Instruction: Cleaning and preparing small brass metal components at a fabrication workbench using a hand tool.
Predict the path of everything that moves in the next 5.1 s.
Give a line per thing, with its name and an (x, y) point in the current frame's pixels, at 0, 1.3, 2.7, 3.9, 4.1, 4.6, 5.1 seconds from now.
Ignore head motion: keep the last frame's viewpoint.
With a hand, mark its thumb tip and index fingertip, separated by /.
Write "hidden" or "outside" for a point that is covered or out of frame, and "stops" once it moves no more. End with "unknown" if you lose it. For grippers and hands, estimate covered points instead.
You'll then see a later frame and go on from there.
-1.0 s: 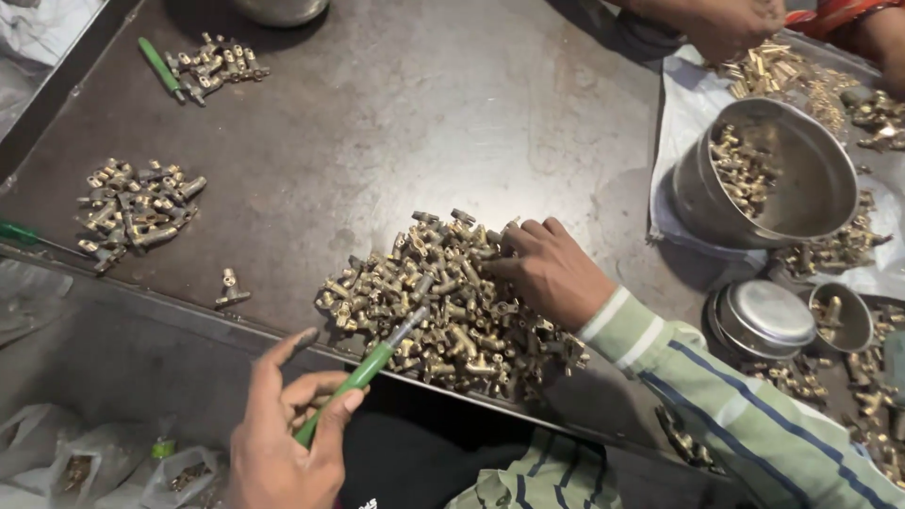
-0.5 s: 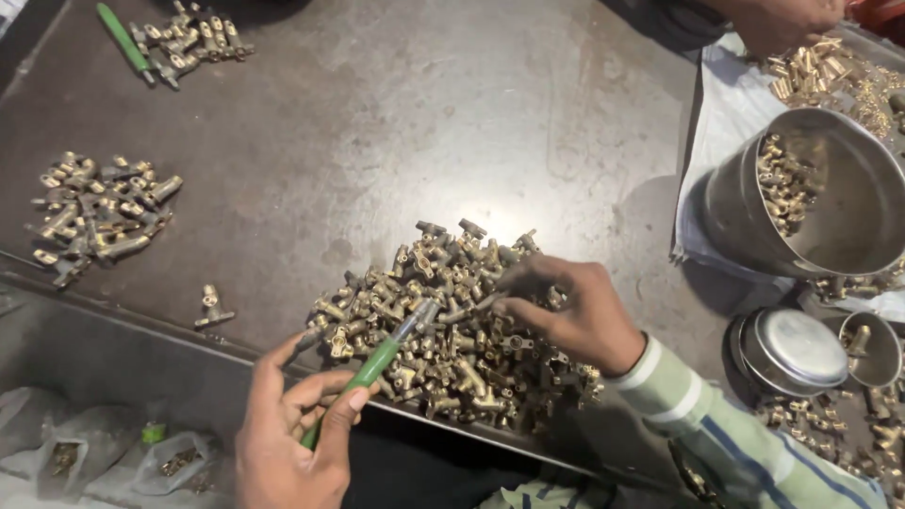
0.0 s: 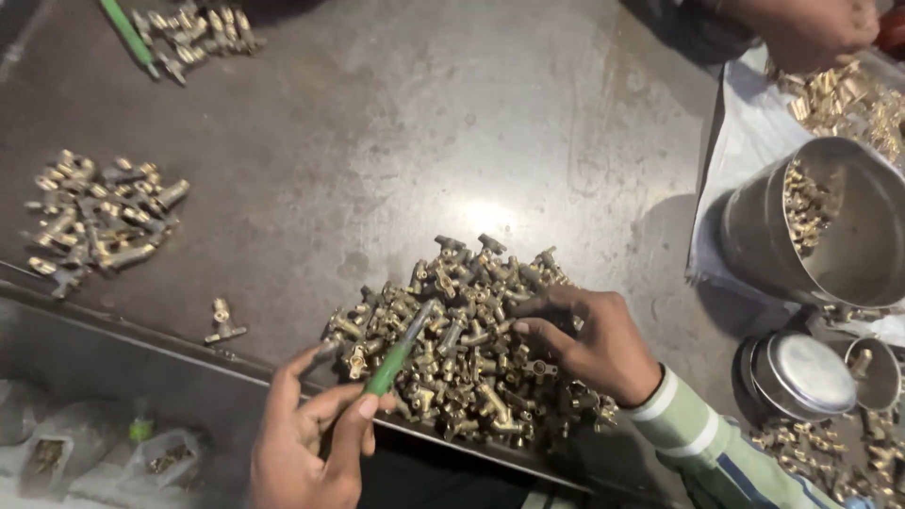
green-handled metal hand tool: (390, 366) (555, 435) (580, 464) stops
round steel grease tin: (805, 376) (805, 376) (868, 392) (758, 493) (757, 500) outside (785, 508)
left hand: (367, 396)/(329, 346) (553, 466)/(541, 427) outside/(544, 470) outside/(682, 490) outside/(710, 500) outside outside/(741, 479)
right hand: (520, 327)/(517, 313) (741, 503)/(737, 487) (853, 422)/outside outside/(810, 461) outside/(801, 456) outside/(777, 495) outside/(820, 492)

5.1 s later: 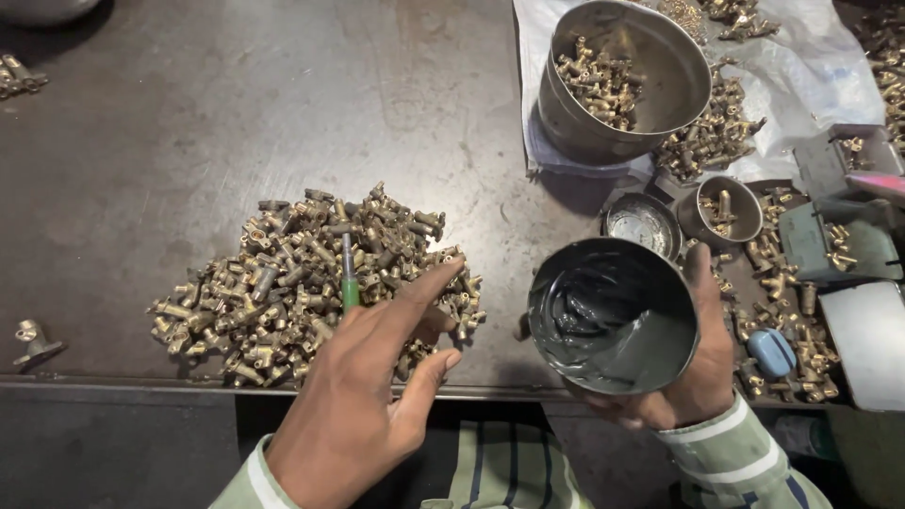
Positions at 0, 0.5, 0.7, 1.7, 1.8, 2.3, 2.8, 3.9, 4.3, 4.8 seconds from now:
round steel grease tin: (612, 317) (615, 326) (612, 326) (598, 321) (602, 310) (578, 293) (582, 276) (658, 311) (671, 311) (690, 251)
left hand: (450, 362)/(449, 260) (435, 360)/(508, 262) (467, 294)/(576, 269) (554, 457)/(559, 348) (582, 466)/(566, 337) (568, 451)/(554, 306) (578, 468)/(555, 322) (467, 432)/(469, 286) (472, 422)/(456, 295) (454, 405)/(414, 296)
right hand: (717, 250)/(566, 265) (696, 252)/(601, 250) (687, 256)/(619, 247) (693, 297)/(650, 289) (701, 282)/(642, 277) (621, 297)/(628, 263) (666, 259)/(618, 238) (688, 269)/(598, 246) (715, 277)/(611, 251) (724, 213)/(700, 197)

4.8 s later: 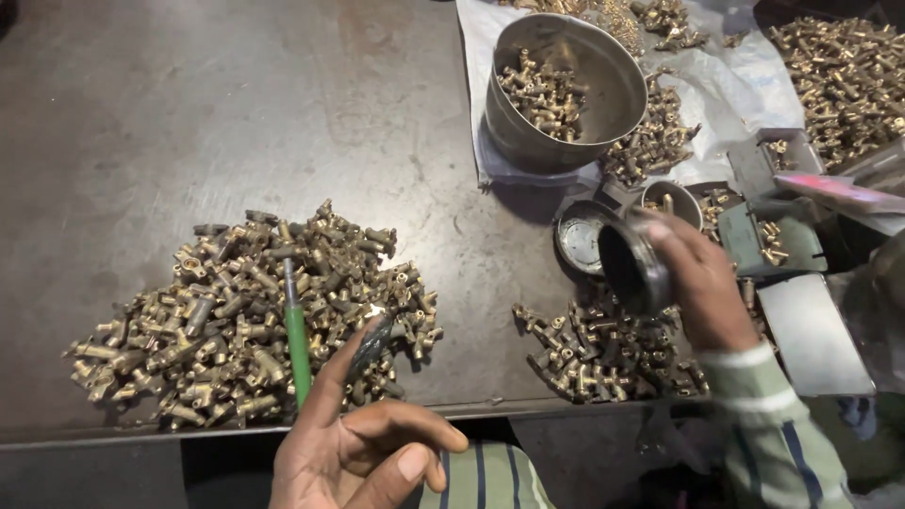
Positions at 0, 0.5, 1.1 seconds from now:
round steel grease tin: (639, 263) (586, 224) (587, 224)
left hand: (419, 437)/(374, 325) (386, 460)/(319, 332) (369, 459)/(301, 346)
right hand: (667, 227)/(646, 210) (556, 243)/(588, 193) (626, 217)/(639, 178)

